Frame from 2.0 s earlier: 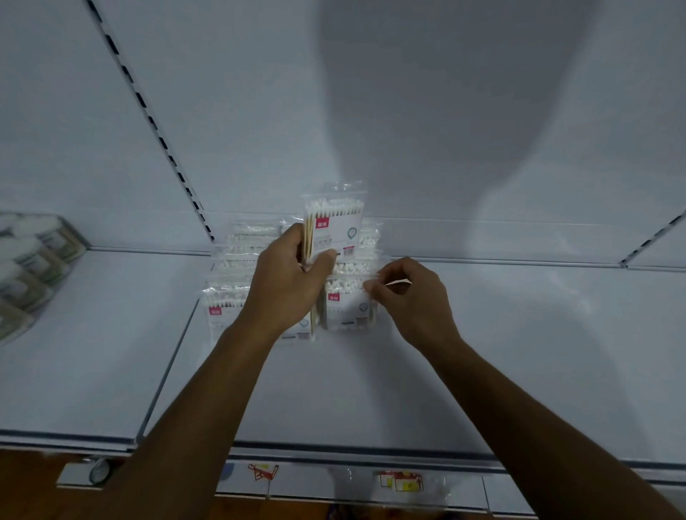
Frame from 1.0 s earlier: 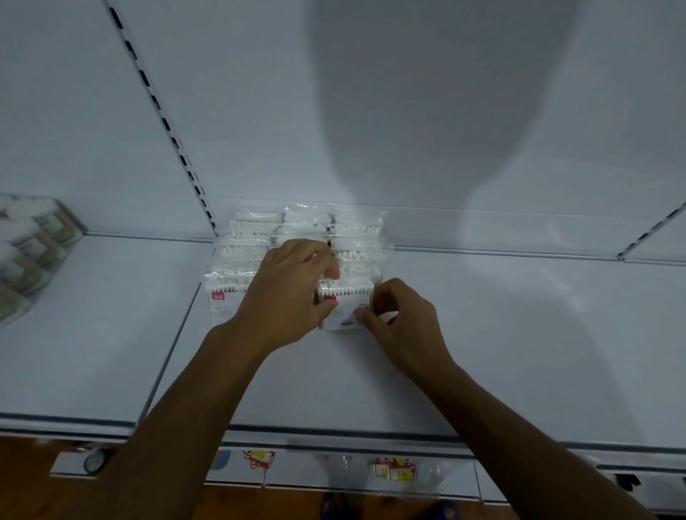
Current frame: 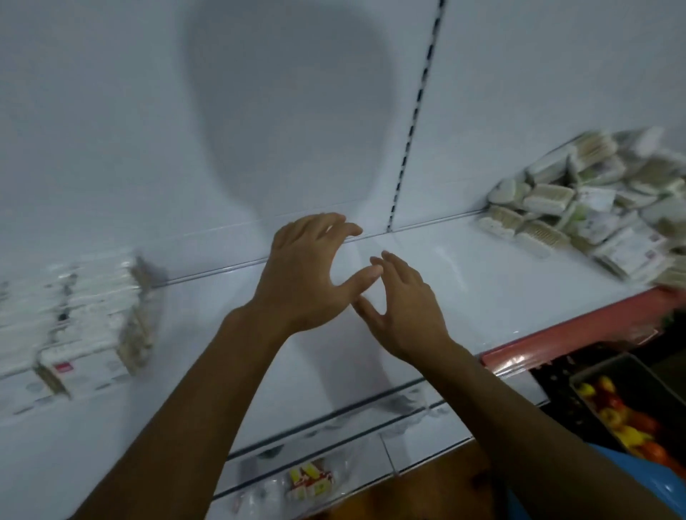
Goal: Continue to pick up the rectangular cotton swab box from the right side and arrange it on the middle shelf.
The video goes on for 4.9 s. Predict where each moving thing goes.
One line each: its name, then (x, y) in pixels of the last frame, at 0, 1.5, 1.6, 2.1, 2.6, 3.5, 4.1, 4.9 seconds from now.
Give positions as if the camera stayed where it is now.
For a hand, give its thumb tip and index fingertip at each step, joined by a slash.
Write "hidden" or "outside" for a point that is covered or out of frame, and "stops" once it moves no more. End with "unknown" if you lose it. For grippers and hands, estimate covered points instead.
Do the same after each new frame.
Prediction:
heart-shaped cotton swab box: hidden outside outside (659, 186) (642, 178) (545, 199) (274, 348) outside
heart-shaped cotton swab box: hidden outside outside outside outside (551, 203) (334, 322) outside
left hand: (375, 265)/(357, 233) outside/(685, 158) outside (666, 148)/(656, 147) (659, 166)/(637, 146) (566, 193)/(534, 188) (323, 358)/(229, 321) outside
right hand: (350, 291)/(373, 254) outside outside outside (669, 170)/outside (541, 206)/(544, 181) (322, 313)/(308, 290) outside

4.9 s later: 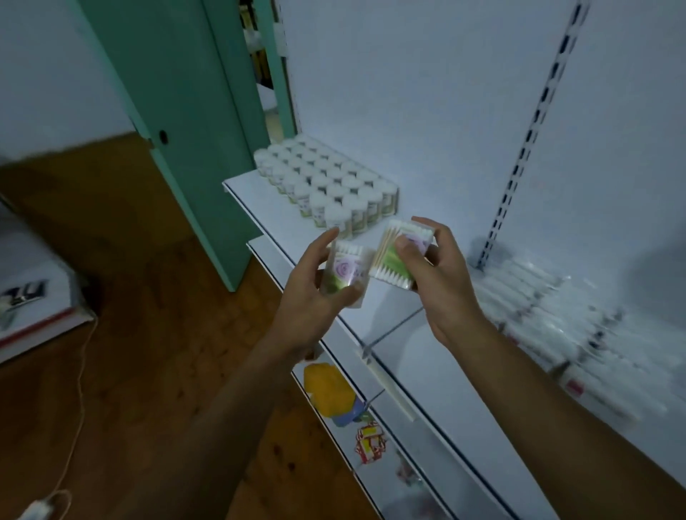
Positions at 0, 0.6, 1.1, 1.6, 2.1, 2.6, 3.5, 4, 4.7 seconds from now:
heart-shaped cotton swab box: (346, 273) (354, 185) (383, 171) (388, 164) (379, 160) (385, 188) (389, 214) hidden hidden
heart-shaped cotton swab box: (402, 253) (401, 178) (413, 201) (404, 208) (404, 205) (405, 204) (407, 202) (407, 202) hidden
left hand: (363, 286)/(344, 228) (358, 200)/(353, 165) (386, 189)/(380, 160) (387, 176)/(385, 149) (377, 175)/(376, 146) (379, 199)/(387, 172) (379, 207)/(388, 200) (391, 188)/(398, 181) outside
right hand: (398, 238)/(407, 220) (403, 169)/(429, 161) (407, 200)/(432, 192) (396, 211)/(420, 203) (387, 208)/(416, 208) (369, 203)/(402, 192) (376, 228)/(397, 230) (371, 218)/(413, 212) outside

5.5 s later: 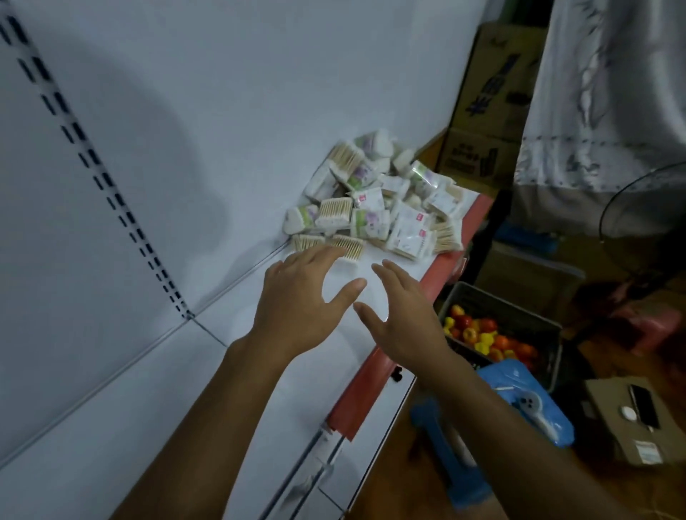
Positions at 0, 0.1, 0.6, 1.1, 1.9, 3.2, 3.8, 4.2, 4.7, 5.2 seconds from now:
heart-shaped cotton swab box: (370, 223) (370, 223) (370, 223) (379, 201) (351, 182) (258, 229) outside hidden hidden hidden
heart-shaped cotton swab box: (375, 144) (375, 144) (375, 144) (375, 144) (375, 144) (298, 249) (94, 510) hidden hidden hidden
left hand: (362, 278)/(342, 248) (370, 261)/(350, 235) (377, 225)/(356, 213) (371, 189)/(354, 174) (364, 188)/(344, 173) (270, 227)/(256, 232) outside unknown
right hand: (355, 302)/(374, 262) (367, 283)/(383, 247) (371, 237)/(373, 205) (380, 216)/(372, 184) (373, 166)/(372, 135) (297, 243)/(286, 228) (89, 495)/(63, 475) unknown

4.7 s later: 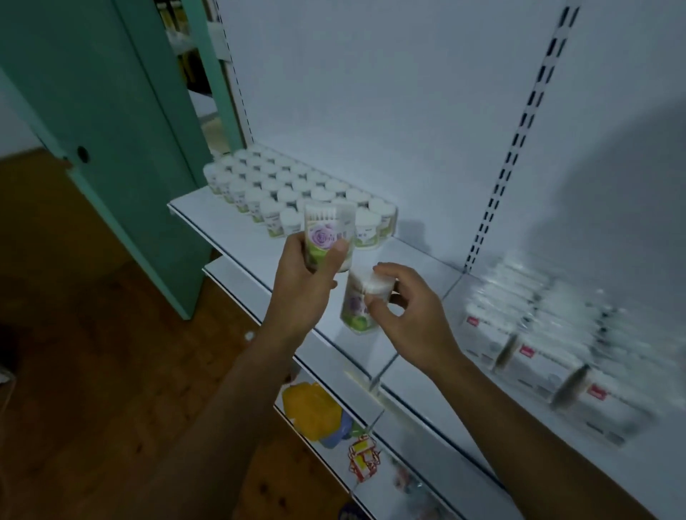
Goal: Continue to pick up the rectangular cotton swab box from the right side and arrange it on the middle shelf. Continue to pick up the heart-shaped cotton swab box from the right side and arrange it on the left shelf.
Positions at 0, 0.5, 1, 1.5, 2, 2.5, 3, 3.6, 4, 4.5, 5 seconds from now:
heart-shaped cotton swab box: (329, 235) (321, 168) (327, 165) (323, 174) (331, 209) (337, 246) (333, 242) (333, 242) hidden hidden hidden
heart-shaped cotton swab box: (366, 298) (346, 234) (348, 236) (346, 226) (346, 226) (346, 226) (346, 226) (346, 226) hidden hidden hidden
left hand: (341, 239)/(328, 233) (330, 175)/(325, 171) (336, 175)/(332, 171) (324, 193)/(330, 180) (333, 214)/(344, 190) (329, 252)/(339, 239) (332, 233)/(355, 214) (637, 377)/(638, 329) unknown
right hand: (368, 297)/(373, 268) (342, 234)/(355, 220) (339, 247)/(354, 228) (330, 226)/(361, 201) (323, 235)/(351, 213) (328, 269)/(356, 254) (328, 266)/(374, 243) (582, 380)/(672, 374) outside unknown

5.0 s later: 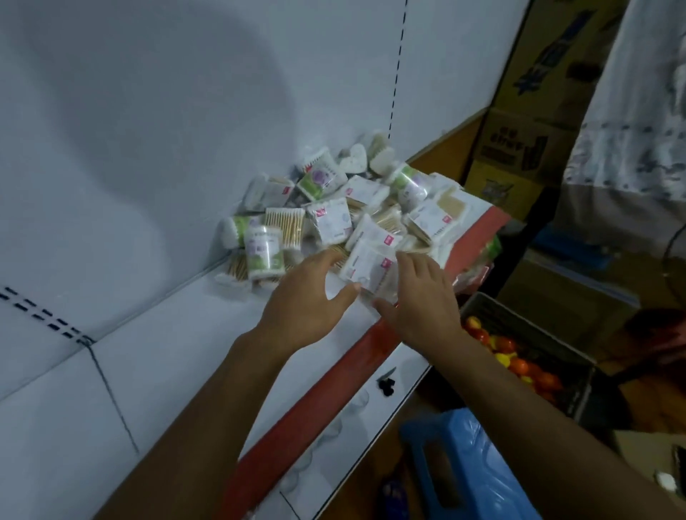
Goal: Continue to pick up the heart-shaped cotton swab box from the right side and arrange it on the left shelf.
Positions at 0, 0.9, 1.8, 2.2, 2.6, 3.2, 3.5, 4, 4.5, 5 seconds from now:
rectangular cotton swab pack with pink logo: (369, 266) (329, 211) (278, 191) (236, 191) (227, 189) (39, 330) outside hidden hidden hidden
rectangular cotton swab pack with pink logo: (377, 236) (379, 232) (299, 231) (274, 225) (260, 234) (86, 403) outside hidden hidden hidden
rectangular cotton swab pack with pink logo: (331, 220) (331, 220) (331, 220) (326, 221) (313, 199) (141, 315) outside hidden hidden hidden
left hand: (359, 281)/(347, 252) (339, 226)/(315, 202) (291, 198)/(268, 197) (252, 198)/(234, 199) (246, 200)/(230, 199) (67, 334)/(39, 343) outside unknown
right hand: (368, 295)/(397, 249) (374, 248)/(395, 221) (319, 222)/(324, 202) (329, 233)/(332, 200) (304, 216)/(318, 175) (159, 312)/(141, 286) outside unknown

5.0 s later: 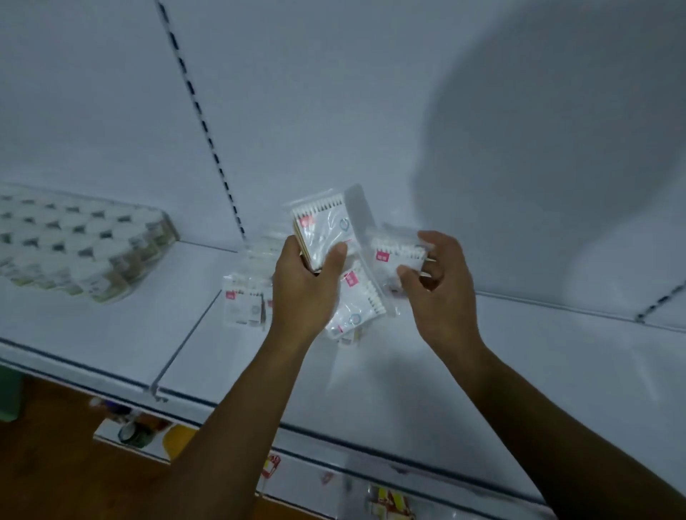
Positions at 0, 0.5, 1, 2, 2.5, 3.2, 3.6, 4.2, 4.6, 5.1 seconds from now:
rectangular cotton swab pack with pink logo: (325, 226) (337, 191) (324, 192) (362, 199) (364, 214) (407, 283) (403, 281) (446, 303) (483, 322) hidden
rectangular cotton swab pack with pink logo: (355, 297) (358, 242) (350, 238) (403, 261) (404, 255) (404, 255) (404, 255) hidden hidden hidden
rectangular cotton swab pack with pink logo: (399, 262) (418, 266) (405, 266) (411, 255) (411, 255) (411, 255) (411, 255) hidden hidden hidden
left hand: (340, 240)/(329, 238) (351, 214)/(344, 211) (337, 213)/(330, 209) (368, 224)/(361, 215) (371, 242)/(357, 222) (376, 284)/(394, 259) (382, 284)/(394, 263) (487, 289)/(483, 245) outside outside
right hand: (400, 265)/(417, 234) (428, 270)/(440, 260) (415, 274)/(428, 263) (412, 278)/(423, 268) (419, 274)/(438, 260) (411, 293)/(421, 291) (407, 296)/(421, 298) (466, 318)/(498, 300) outside outside

